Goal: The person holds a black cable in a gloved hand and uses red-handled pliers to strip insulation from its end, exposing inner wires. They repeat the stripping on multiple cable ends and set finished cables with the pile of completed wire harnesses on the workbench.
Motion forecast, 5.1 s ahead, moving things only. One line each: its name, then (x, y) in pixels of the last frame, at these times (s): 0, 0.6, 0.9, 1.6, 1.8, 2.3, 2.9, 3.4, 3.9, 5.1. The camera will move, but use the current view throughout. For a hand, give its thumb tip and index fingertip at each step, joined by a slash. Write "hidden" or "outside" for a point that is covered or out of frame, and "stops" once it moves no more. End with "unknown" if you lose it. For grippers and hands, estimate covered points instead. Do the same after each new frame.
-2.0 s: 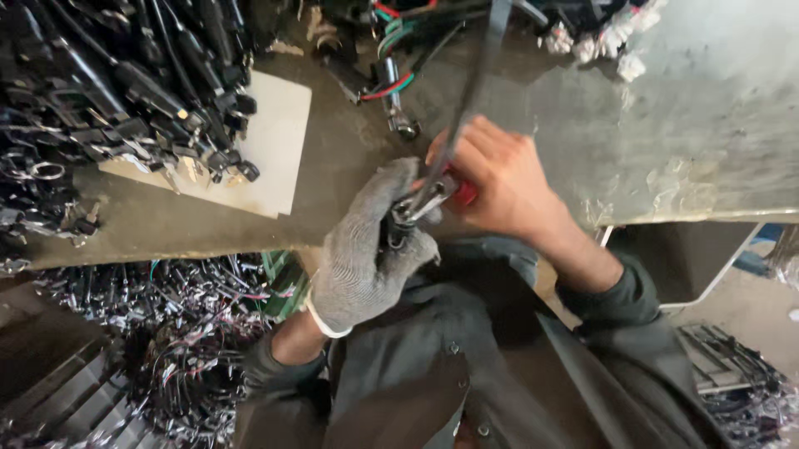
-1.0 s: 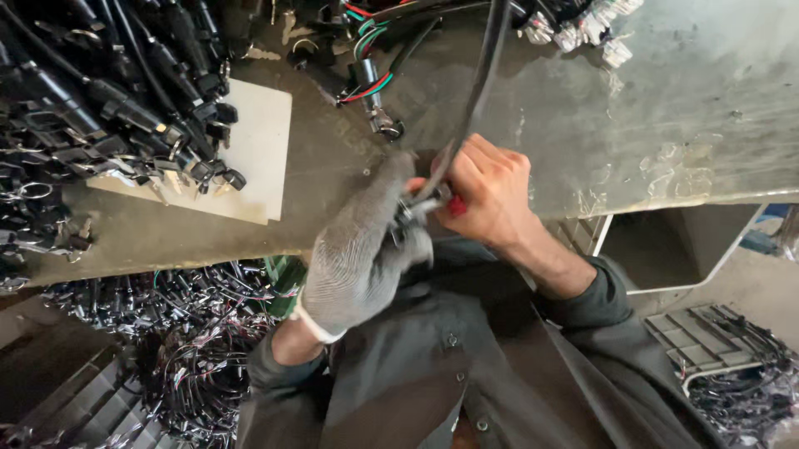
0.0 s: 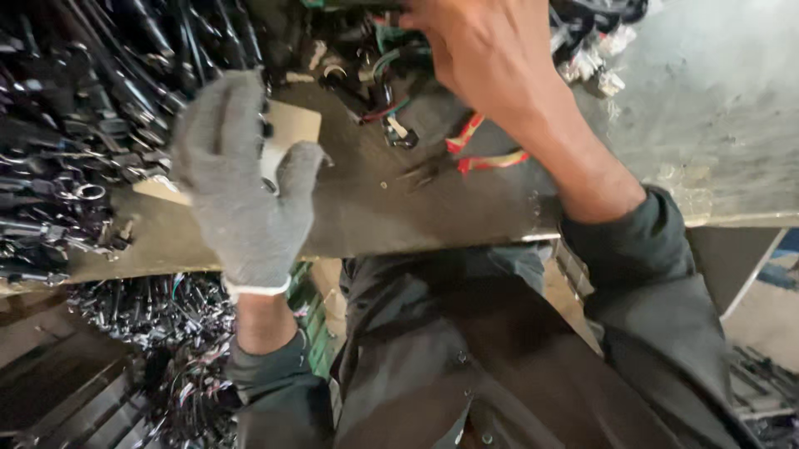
black cable with ignition lock: hidden (446, 81) (305, 357) (452, 277) (532, 304) (331, 106) (284, 226) (275, 186) (316, 120) (313, 73)
left hand: (298, 145)/(240, 94) (422, 239)/(419, 206) (403, 200)/(408, 178) (457, 289)/(464, 271) (512, 320)/(523, 314) (380, 208)/(382, 182) (419, 223)/(398, 191) (410, 207)/(403, 192) (408, 200)/(401, 183) (358, 187)/(369, 163)

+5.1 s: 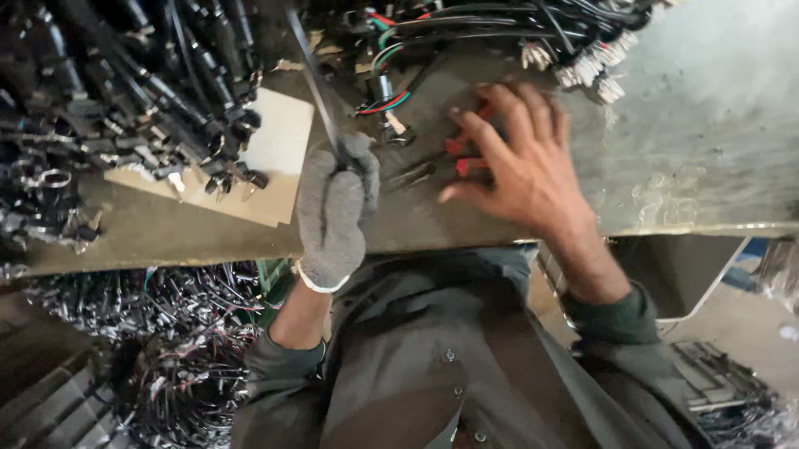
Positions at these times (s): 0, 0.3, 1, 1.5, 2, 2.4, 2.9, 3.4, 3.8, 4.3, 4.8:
red-handled pliers: (462, 156) (523, 148) (448, 195) (451, 212) (439, 214) (451, 211) (450, 152) (462, 147) stops
black cable with ignition lock: (308, 62) (439, 88) (474, 113) (481, 110) (476, 107) (528, 165) (199, 79) hidden hidden hidden hidden
black cable with ignition lock: hidden hidden hidden hidden hidden hidden hidden hidden (437, 278) (340, 361) (351, 215)
left hand: (352, 185)/(364, 161) (390, 217)/(410, 195) (424, 252)/(395, 173) (419, 237)/(388, 190) (411, 229)/(385, 175) (428, 271)/(440, 195) (245, 172)/(163, 115) (358, 157)/(315, 100) (431, 246)/(439, 243) (358, 195)/(378, 169) (375, 237)/(384, 235)
right hand: (438, 206)/(459, 133) (487, 185)/(484, 154) (423, 193)/(441, 172) (431, 206)/(455, 185) (428, 211)/(446, 194) (408, 222)/(439, 196) (426, 177)/(462, 121) outside (506, 160)/(520, 109) (382, 359)/(368, 345) (475, 232)/(483, 182)

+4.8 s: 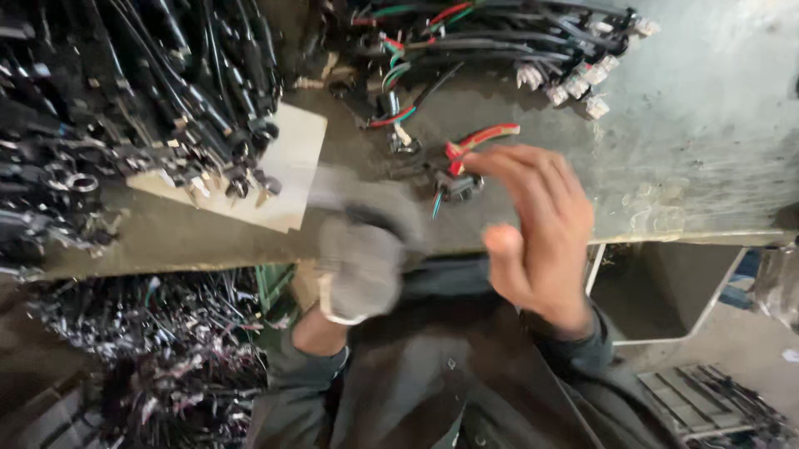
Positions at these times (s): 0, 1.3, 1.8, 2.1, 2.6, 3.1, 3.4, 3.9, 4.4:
red-handled pliers: (461, 157) (461, 157) (461, 157) (461, 157) (461, 157) (461, 157) (468, 165) (448, 196) (451, 202)
black cable with ignition lock: (362, 215) (293, 226) (311, 126) (320, 121) (324, 241) (376, 81) (402, 88) (518, 135) (466, 119)
left hand: (385, 234)/(392, 234) (418, 222)/(404, 202) (424, 220)/(403, 177) (430, 217)/(412, 171) (440, 271)/(452, 242) (396, 181)/(403, 150) (385, 192)/(392, 174) (409, 234)/(403, 173) (439, 232)/(406, 169)
right hand: (479, 225)/(485, 180) (439, 204)/(430, 179) (449, 201)/(433, 176) (439, 216)/(426, 217) (447, 262)/(429, 253) (409, 241)/(432, 171) (451, 189)/(480, 147) (415, 204)/(451, 184) (444, 207)/(451, 181)

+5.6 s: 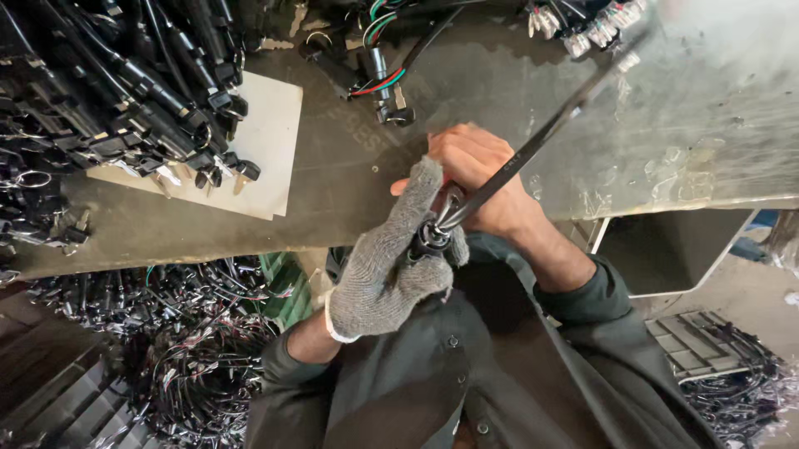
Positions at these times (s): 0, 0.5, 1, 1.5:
red-handled pliers: (449, 197) (438, 177) (470, 139) (470, 139)
black cable with ignition lock: (537, 141) (456, 63) hidden hidden
left hand: (440, 263)/(428, 184) (397, 197)/(350, 130) (345, 121)/(292, 53) (434, 249)/(447, 211)
right hand: (403, 197)/(439, 169) (428, 186)/(444, 146) unknown

